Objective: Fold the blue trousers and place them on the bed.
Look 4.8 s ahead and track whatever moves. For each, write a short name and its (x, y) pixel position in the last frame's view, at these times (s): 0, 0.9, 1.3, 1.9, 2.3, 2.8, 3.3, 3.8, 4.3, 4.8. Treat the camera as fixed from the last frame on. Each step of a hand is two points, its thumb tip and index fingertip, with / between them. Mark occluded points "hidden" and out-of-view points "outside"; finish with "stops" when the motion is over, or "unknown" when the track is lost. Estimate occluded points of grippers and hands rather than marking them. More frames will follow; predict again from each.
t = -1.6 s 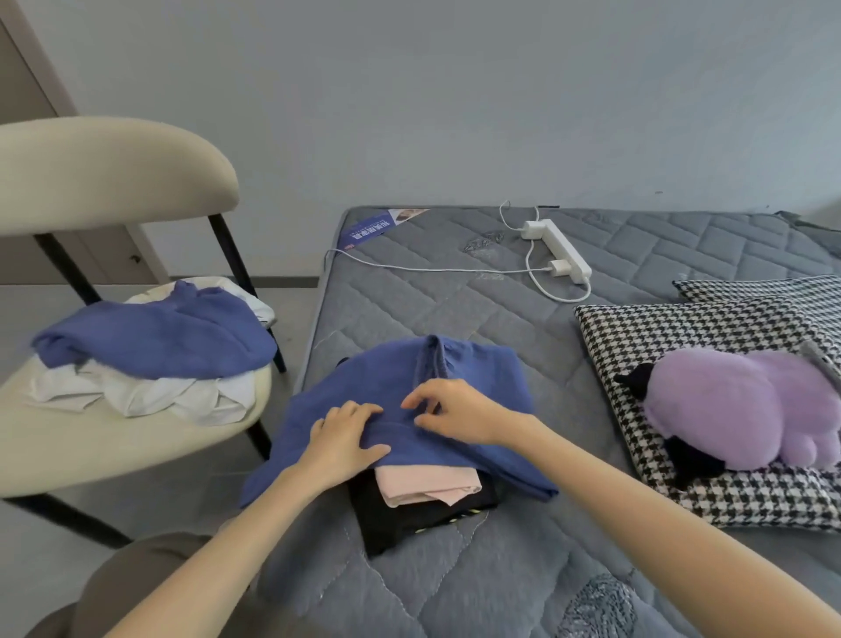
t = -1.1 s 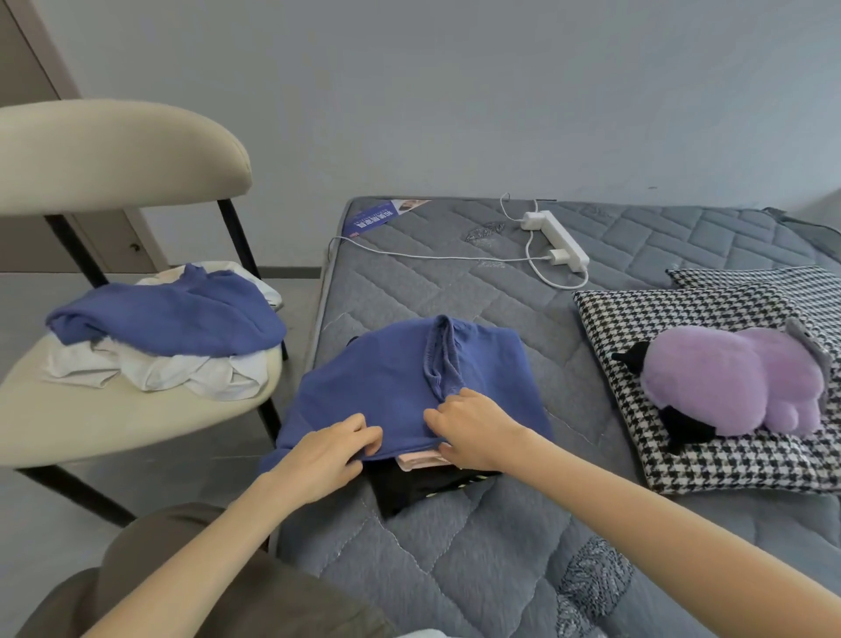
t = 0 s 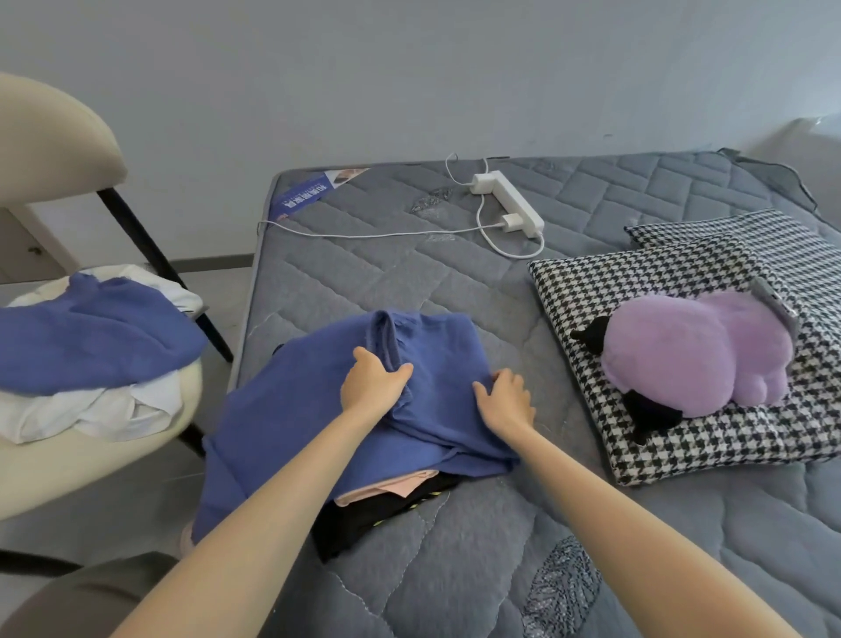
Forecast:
blue trousers: (361, 410) (376, 403) (367, 403) (354, 411) (322, 424) (332, 414) (338, 413) (321, 415) (251, 336) (415, 413)
left hand: (407, 364)/(377, 365) (418, 373)/(421, 374) (425, 384)/(430, 380) (322, 374)/(342, 368) (279, 403)/(293, 407) (297, 413)/(280, 363) (334, 426)/(314, 370) (323, 429)/(303, 372) (257, 358)/(178, 287) (388, 423)/(382, 375)
right hand: (477, 382)/(495, 382) (511, 358)/(511, 375) (486, 362)/(496, 383) (415, 300)/(408, 314) (333, 360)/(328, 356) (381, 373)/(396, 340) (367, 350)/(385, 369) (329, 341)/(326, 330) (227, 221)/(217, 208) (502, 309)/(493, 296)

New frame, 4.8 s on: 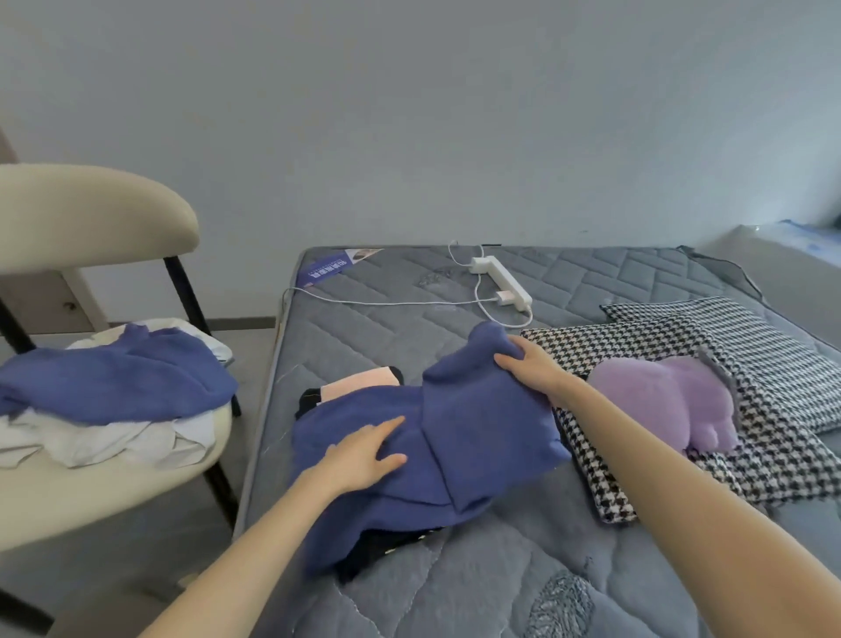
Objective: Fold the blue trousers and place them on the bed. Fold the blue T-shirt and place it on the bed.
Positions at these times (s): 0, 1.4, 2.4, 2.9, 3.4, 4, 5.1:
blue trousers: (427, 447) (351, 473) (365, 425) (384, 448) (383, 453) (362, 431) (362, 431)
left hand: (405, 453)/(399, 414) (303, 446)/(300, 464) (314, 373)/(326, 372) (348, 441)/(319, 439) (359, 416)/(336, 381) (356, 427)/(343, 397) (33, 410)/(26, 377)
right hand: (499, 361)/(492, 351) (374, 419)/(395, 393) (384, 362)/(370, 361) (416, 408)/(426, 414) (391, 398)/(383, 370) (379, 405)/(373, 376) (184, 381)/(180, 362)

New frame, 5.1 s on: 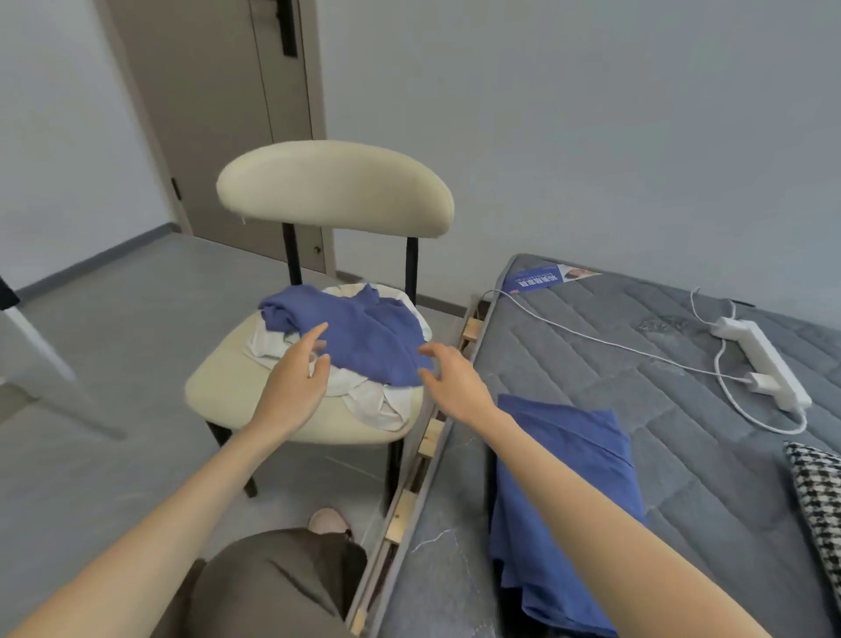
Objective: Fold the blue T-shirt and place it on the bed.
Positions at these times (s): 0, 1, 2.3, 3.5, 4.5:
blue T-shirt with leaf pattern: (355, 329) (316, 327) (348, 290) (85, 331) (60, 372)
left hand: (323, 351)/(324, 322) (297, 364)/(304, 311) (356, 366)/(340, 283) (91, 234)/outside outside
right hand: (421, 366)/(420, 345) (338, 376)/(340, 376) (408, 228)/(393, 228) outside (26, 183)/(51, 209)

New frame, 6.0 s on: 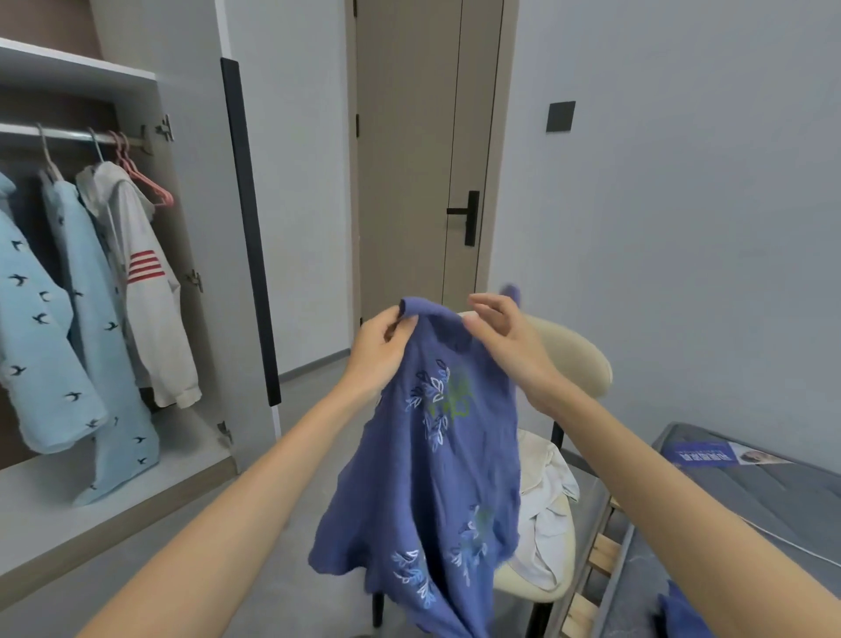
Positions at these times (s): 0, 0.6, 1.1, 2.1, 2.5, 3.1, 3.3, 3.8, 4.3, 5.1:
blue T-shirt with leaf pattern: (434, 467) (441, 480) (475, 478) (423, 438) (479, 467) (679, 401) (840, 389) outside outside outside
left hand: (411, 313)/(427, 314) (441, 378)/(436, 395) (427, 455)/(424, 448) (302, 282)/(308, 298) (332, 256)/(332, 298) (489, 15)/(479, 63) outside (754, 292)/(711, 341) (709, 523)/(691, 539) (723, 583)/(718, 560)
right hand: (465, 316)/(465, 303) (466, 300)/(463, 317) (518, 264)/(507, 276) (608, 304)/(591, 318) (688, 257)/(656, 271) outside unknown

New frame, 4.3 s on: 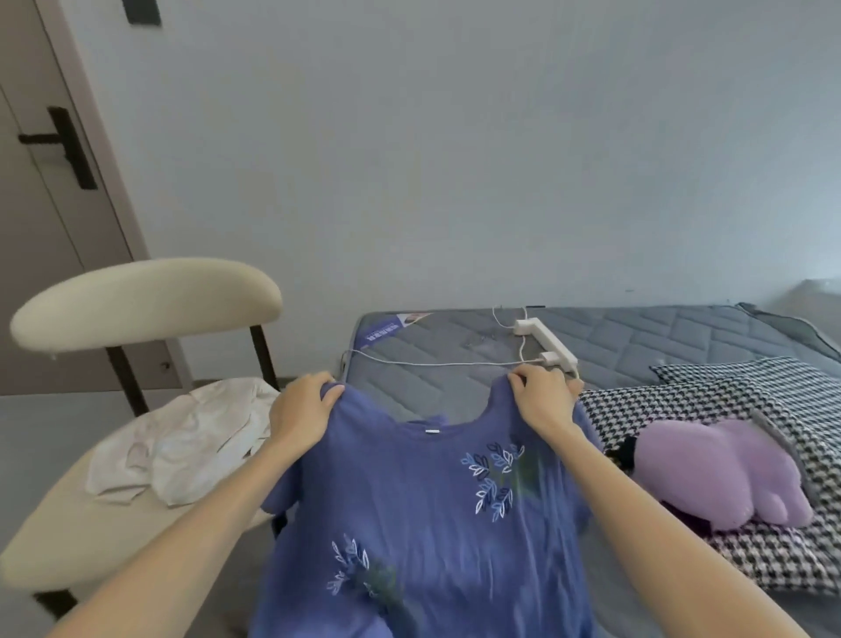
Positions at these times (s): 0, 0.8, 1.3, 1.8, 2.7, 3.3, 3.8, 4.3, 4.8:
blue T-shirt with leaf pattern: (427, 533) (428, 550) (437, 562) (450, 572) (435, 564) (431, 540) (424, 492) (415, 428) (421, 456)
left hand: (336, 379)/(329, 398) (378, 415)/(375, 401) (454, 479)/(452, 447) (453, 481)/(449, 448) (355, 444)/(350, 428) (352, 423)/(353, 423) (325, 337)/(328, 340) (328, 261)/(326, 275) (352, 318)/(341, 336)
right hand: (521, 370)/(512, 377) (502, 429)/(500, 429) (516, 484)/(538, 494) (591, 525)/(603, 527) (487, 469)/(492, 454) (493, 414)/(507, 422) (512, 332)/(526, 346) (514, 269)/(533, 283) (505, 328)/(508, 342)

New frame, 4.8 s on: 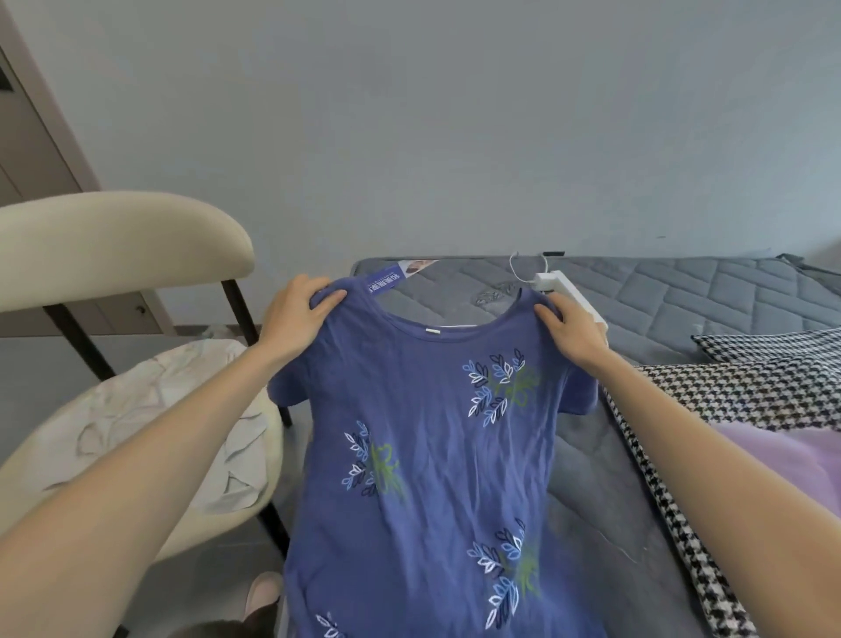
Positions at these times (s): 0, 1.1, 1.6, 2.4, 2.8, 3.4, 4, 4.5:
blue T-shirt with leaf pattern: (431, 467) (446, 600) (436, 572) stops
left hand: (342, 289)/(327, 311) (355, 547)/(305, 565) (352, 448)/(349, 438) (336, 443)/(338, 438) (319, 451)/(319, 461) (333, 472)/(325, 477) (312, 446)/(306, 438) (367, 474)/(348, 436)
right hand: (541, 303)/(544, 321) (540, 539)/(554, 564) (532, 451)/(539, 434) (606, 468)/(613, 464) (499, 446)/(487, 444) (473, 435)/(494, 467) (475, 433)/(496, 464) (518, 496)/(536, 484)

